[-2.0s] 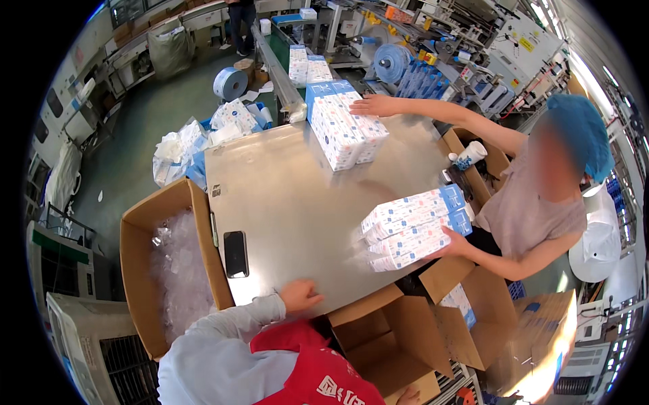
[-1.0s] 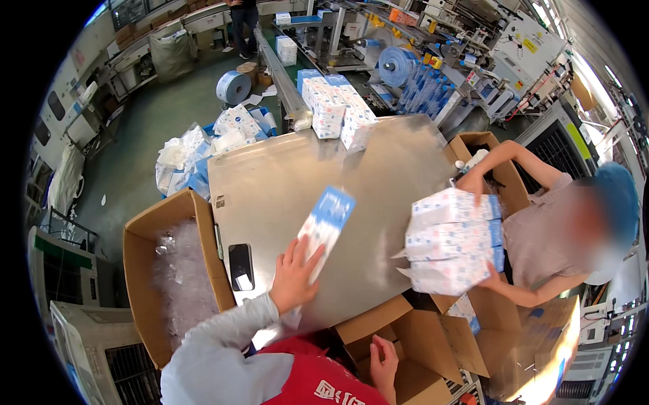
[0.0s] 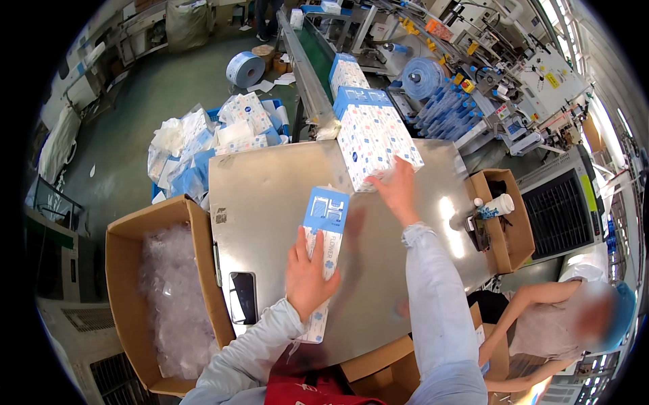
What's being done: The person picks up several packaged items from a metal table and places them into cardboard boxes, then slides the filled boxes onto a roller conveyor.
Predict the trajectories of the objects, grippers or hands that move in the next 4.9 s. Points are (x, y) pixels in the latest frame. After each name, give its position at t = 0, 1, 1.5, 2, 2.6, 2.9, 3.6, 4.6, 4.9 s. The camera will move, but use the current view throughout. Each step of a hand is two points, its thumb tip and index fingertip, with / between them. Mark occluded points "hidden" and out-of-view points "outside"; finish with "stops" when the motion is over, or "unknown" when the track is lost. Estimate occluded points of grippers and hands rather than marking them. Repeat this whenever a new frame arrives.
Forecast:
blue and white tissue pack: (320, 258) (370, 279) outside (352, 399) stops
blue and white tissue pack: (380, 142) outside outside (361, 381) hidden hidden (372, 395) stops
blue and white tissue pack: (348, 74) (348, 74) (348, 74) (348, 74) (372, 250) (339, 359) (406, 395) (381, 380) (391, 394)
left hand: (333, 271)/(319, 234) (340, 309)/(347, 258) (351, 404)/outside (379, 288)/(385, 267) (334, 262)/(321, 233) (228, 311)/(217, 295) (164, 308)/(163, 299) outside/(393, 394) (371, 226)/(368, 198)
right hand: (370, 176)/(395, 156) (429, 380)/(444, 367) outside (346, 385)/(363, 374) (403, 365)/(415, 354) (369, 354)/(381, 322) (385, 399)/(405, 387) (364, 400)/(376, 392) (411, 352)/(419, 343)

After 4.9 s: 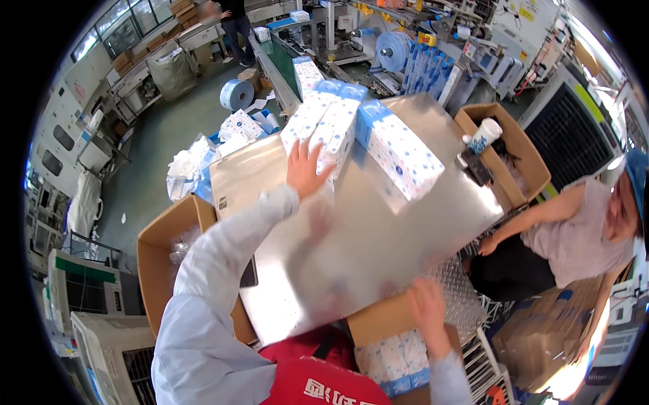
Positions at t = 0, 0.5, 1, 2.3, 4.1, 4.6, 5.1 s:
brown cardboard box: (401, 349) (401, 349) (401, 349) (401, 349) (417, 357) outside outside
blue and white tissue pack: (401, 150) (396, 144) (382, 246) (433, 382) (439, 345) (439, 345) hidden
blue and white tissue pack: (338, 130) (353, 138) (349, 235) (408, 404) (408, 404) (408, 404) hidden
blue and white tissue pack: (309, 116) (327, 132) (317, 226) outside outside outside hidden
left hand: (333, 171)/(321, 148) (347, 136)/(317, 113) (328, 247)/(296, 202) (458, 392)/(461, 380) (350, 301)/(341, 273) outside/(456, 382) (450, 381)/(445, 356)
right hand: (411, 295)/(417, 284) (393, 156)/(426, 140) (372, 270)/(404, 250) outside (448, 397)/(443, 399) outside outside

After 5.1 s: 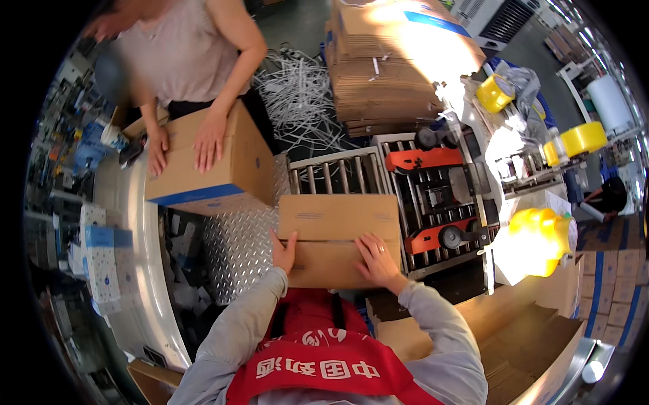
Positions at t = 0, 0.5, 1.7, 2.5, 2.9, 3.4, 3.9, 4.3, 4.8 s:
brown cardboard box: (340, 241) (390, 191) hidden hidden hidden hidden hidden hidden hidden
brown cardboard box: hidden hidden hidden (226, 290) (239, 282) (244, 298) (228, 250) (246, 283) (244, 283)
left hand: (295, 236)/(271, 228) (346, 185)/(325, 180) (232, 292)/(247, 283) (164, 284)/(136, 261) (220, 318)/(208, 280) (232, 349)/(237, 331) (171, 249)/(162, 229) (173, 262)/(197, 261) (206, 278)/(197, 265)
right hand: (358, 260)/(360, 238) (392, 202)/(405, 183) unknown

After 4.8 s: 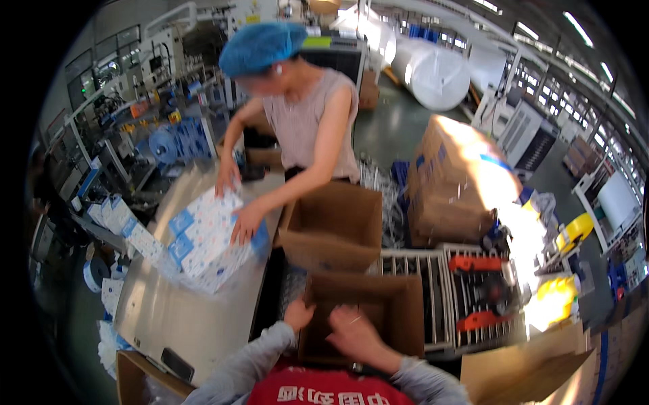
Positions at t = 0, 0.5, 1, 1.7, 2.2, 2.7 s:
brown cardboard box: (363, 319) (360, 322) (332, 308) (308, 303) stops
blue and white tissue pack: (145, 241) (145, 241) (145, 241) (148, 298) (127, 296) (153, 262)
blue and white tissue pack: (117, 215) (117, 215) (117, 215) (120, 224) (124, 260) (193, 214)
left hand: (319, 307)/(309, 294) (311, 304)/(289, 284) (245, 293)/(240, 288) (214, 332)/(197, 310) (179, 322)/(153, 306) (173, 283)/(141, 265)
right hand: (338, 340)/(341, 322) (405, 329)/(420, 322) (385, 340)/(394, 341) (168, 230)/(167, 210) (200, 292)/(173, 270) (270, 249)/(266, 217)

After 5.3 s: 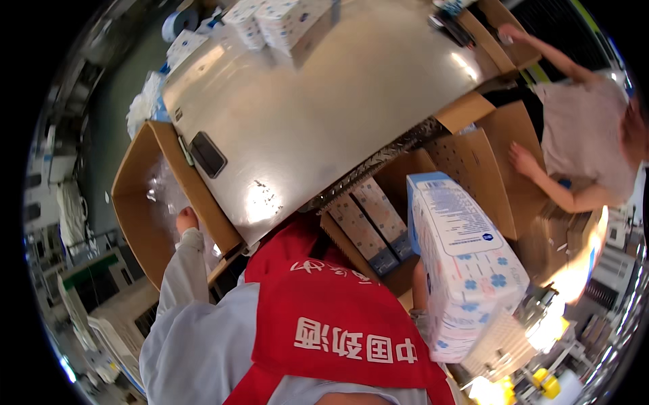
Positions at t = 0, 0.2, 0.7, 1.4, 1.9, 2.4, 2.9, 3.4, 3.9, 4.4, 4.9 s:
blue and white tissue pack: (461, 263) (437, 289) (405, 224) (403, 221) (395, 202) (395, 202) (395, 202) (395, 202) hidden hidden hidden
blue and white tissue pack: hidden hidden hidden hidden outside outside outside (282, 33) (295, 62) (325, 45) (339, 39)
blue and white tissue pack: hidden hidden hidden hidden outside outside outside outside outside (274, 10) (301, 15)
left hand: (188, 206)/(190, 208) (182, 179)/(184, 175) (355, 229)/(365, 219) (358, 224)/(367, 198) (264, 12)/outside (278, 20)/(257, 16) (319, 8)/outside (317, 92)/(355, 79) (337, 36)/(339, 26) outside outside
right hand: (437, 266)/(458, 254) (432, 282)/(453, 269) (424, 258)/(428, 242) (400, 246)/(414, 234) (413, 175)/(411, 165) (339, 168)/(334, 157) (343, 190)/(339, 180) (340, 158)/(349, 134) (333, 113)/(346, 83) (329, 99)/(364, 69) (331, 89)/(364, 59)

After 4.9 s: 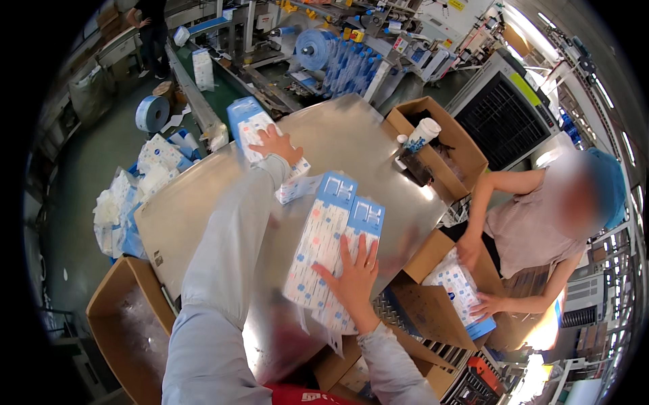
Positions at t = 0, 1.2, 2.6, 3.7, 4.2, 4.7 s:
brown cardboard box: (390, 370) (390, 370) (390, 370) (384, 366) (380, 363) (402, 377)
blue and white tissue pack: (351, 263) (426, 285) (364, 339) (368, 325) stops
blue and white tissue pack: (318, 239) (361, 260) hidden (349, 342) stops
blue and white tissue pack: (266, 142) (281, 236) (336, 366) stops
left hand: (306, 150)/(294, 136) (279, 336)/(284, 289) (375, 389)/(410, 354) (331, 368)/(333, 340) (333, 346)/(329, 337) (356, 366)/(361, 346)
right hand: (320, 269)/(349, 240) (383, 351)/(386, 322) (428, 386)/(413, 378) (423, 404)/(419, 401) (405, 396)/(404, 397) (430, 399)/(428, 399)

